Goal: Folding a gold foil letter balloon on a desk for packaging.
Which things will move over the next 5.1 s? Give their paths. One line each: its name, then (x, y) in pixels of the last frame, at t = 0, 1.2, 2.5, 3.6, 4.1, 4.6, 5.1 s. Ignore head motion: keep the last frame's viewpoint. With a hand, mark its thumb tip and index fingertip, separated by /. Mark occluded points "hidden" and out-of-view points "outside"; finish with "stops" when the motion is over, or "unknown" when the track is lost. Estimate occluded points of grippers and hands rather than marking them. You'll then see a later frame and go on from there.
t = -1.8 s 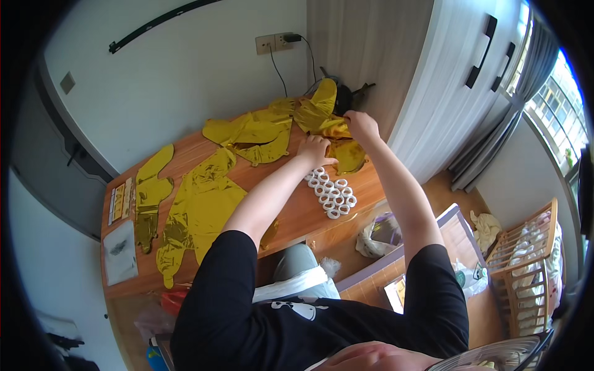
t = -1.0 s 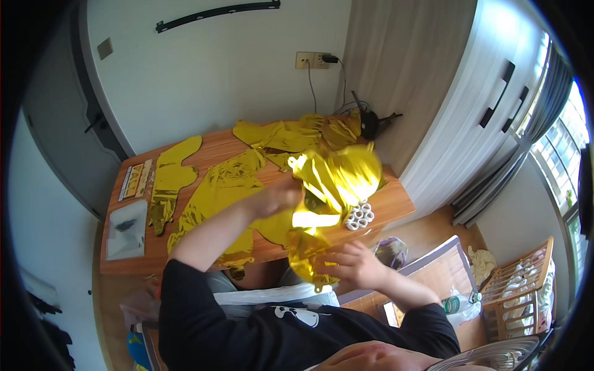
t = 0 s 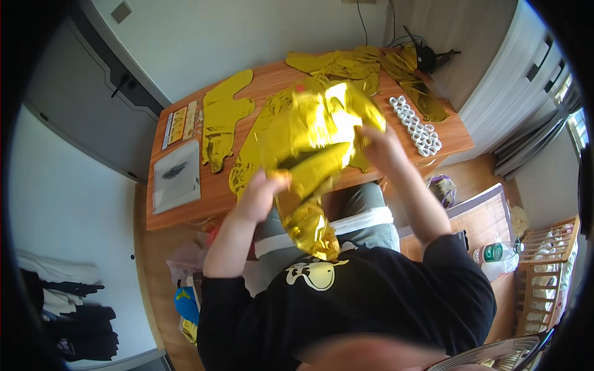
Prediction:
small gold foil balloon: (311, 148) (309, 143) (302, 146) (301, 156) (301, 152) (299, 151) (303, 147)
large gold foil letter balloon: (255, 148) (255, 148) (255, 148) (277, 150) (278, 150) (271, 146) (267, 139)
left hand: (285, 178)/(292, 170) (299, 142)/(286, 115) (285, 131)/(275, 112) (279, 151)/(272, 128) (280, 147)/(270, 125) (266, 133)/(264, 116) (281, 142)/(270, 115)
right hand: (357, 129)/(352, 116) (329, 132)/(327, 122) (328, 133)/(326, 125) (330, 150)/(326, 138) stops

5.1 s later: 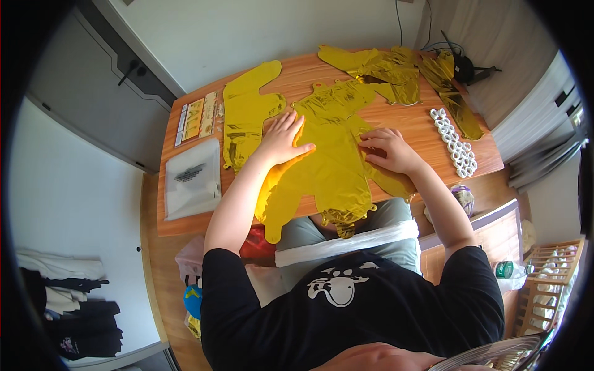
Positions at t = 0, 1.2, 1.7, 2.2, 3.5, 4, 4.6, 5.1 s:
small gold foil balloon: (338, 156) (337, 161) (339, 161) (341, 160) (338, 167) stops
right hand: (371, 158)/(364, 144) (375, 153)/(366, 142) (376, 153)/(367, 142) (369, 92)/(381, 84) (316, 87)/(321, 72) (331, 92)/(327, 82) (322, 100)/(323, 87) (320, 104)/(322, 85)

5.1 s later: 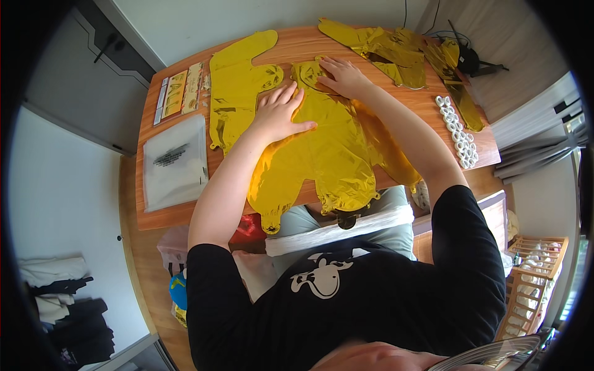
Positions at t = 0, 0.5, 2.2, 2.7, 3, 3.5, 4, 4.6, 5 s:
right hand: (318, 78)/(322, 59) (317, 78)/(321, 56) (324, 73)/(323, 61) (316, 80)/(327, 60) (314, 82)/(326, 60) (390, 128)/(403, 114) (403, 158)/(410, 130) (343, 181)/(338, 151) (351, 115)/(348, 99)

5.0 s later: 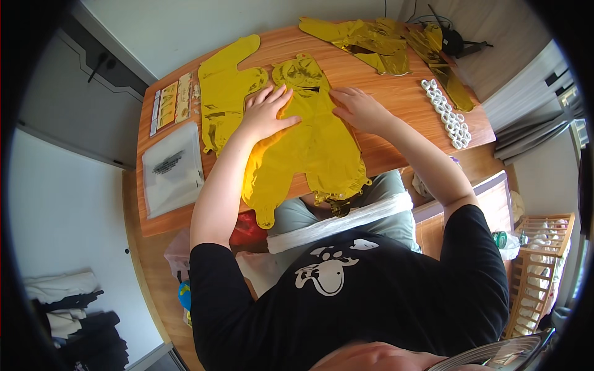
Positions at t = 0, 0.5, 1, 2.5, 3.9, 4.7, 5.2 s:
small gold foil balloon: (325, 139) (326, 141) (325, 143) (315, 148) (318, 151) (321, 168) (325, 182)
large gold foil letter balloon: (299, 139) (299, 141) (297, 139) (288, 133) (299, 130) (287, 117) (286, 117)
left hand: (298, 121)/(289, 90) (299, 121)/(289, 90) (298, 119)/(288, 89) (310, 78)/(315, 65) (325, 82)/(317, 72) (339, 156)/(343, 146) (345, 175)/(352, 154)
right hand: (336, 108)/(332, 93) (332, 108)/(328, 94) (322, 115)/(323, 88) unknown

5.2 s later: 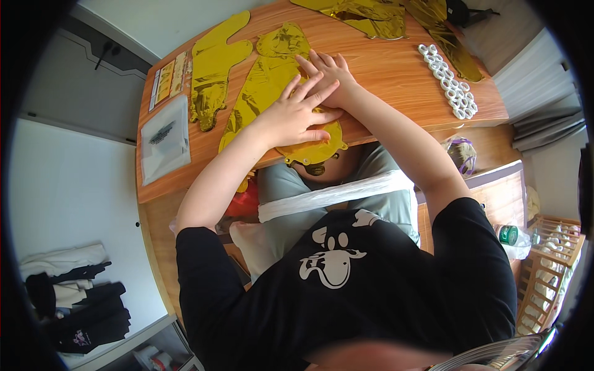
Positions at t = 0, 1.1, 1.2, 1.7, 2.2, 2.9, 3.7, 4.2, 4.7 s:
small gold foil balloon: (309, 148) (300, 116) (303, 114) (310, 124) stops
left hand: (327, 140)/(336, 119) (276, 114)/(288, 102) (276, 122)/(293, 111) (300, 129)/(309, 122) (310, 136)/(307, 97) (310, 135)/(297, 77) (309, 145)/(305, 82) (308, 144)/(305, 84) (305, 155)/(306, 90)

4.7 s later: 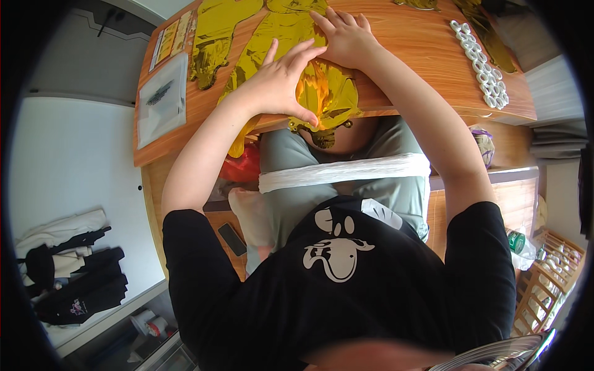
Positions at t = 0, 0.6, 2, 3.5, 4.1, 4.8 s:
small gold foil balloon: (324, 82) (323, 83) (315, 74) (319, 65) (319, 66) (315, 55)
large gold foil letter balloon: (269, 45) (267, 45) (294, 59) (321, 65) (321, 66) (314, 50)
left hand: (315, 120)/(323, 47) (317, 118)/(327, 45) (260, 102)/(240, 105) (305, 64)/(304, 27) (307, 64)/(305, 27) (300, 59)/(307, 26)
right hand: (310, 52)/(315, 10) (310, 50)/(315, 7) (306, 54)/(319, 10) (334, 37)/(325, 23) (331, 37)/(327, 19) (312, 92)/(290, 85)

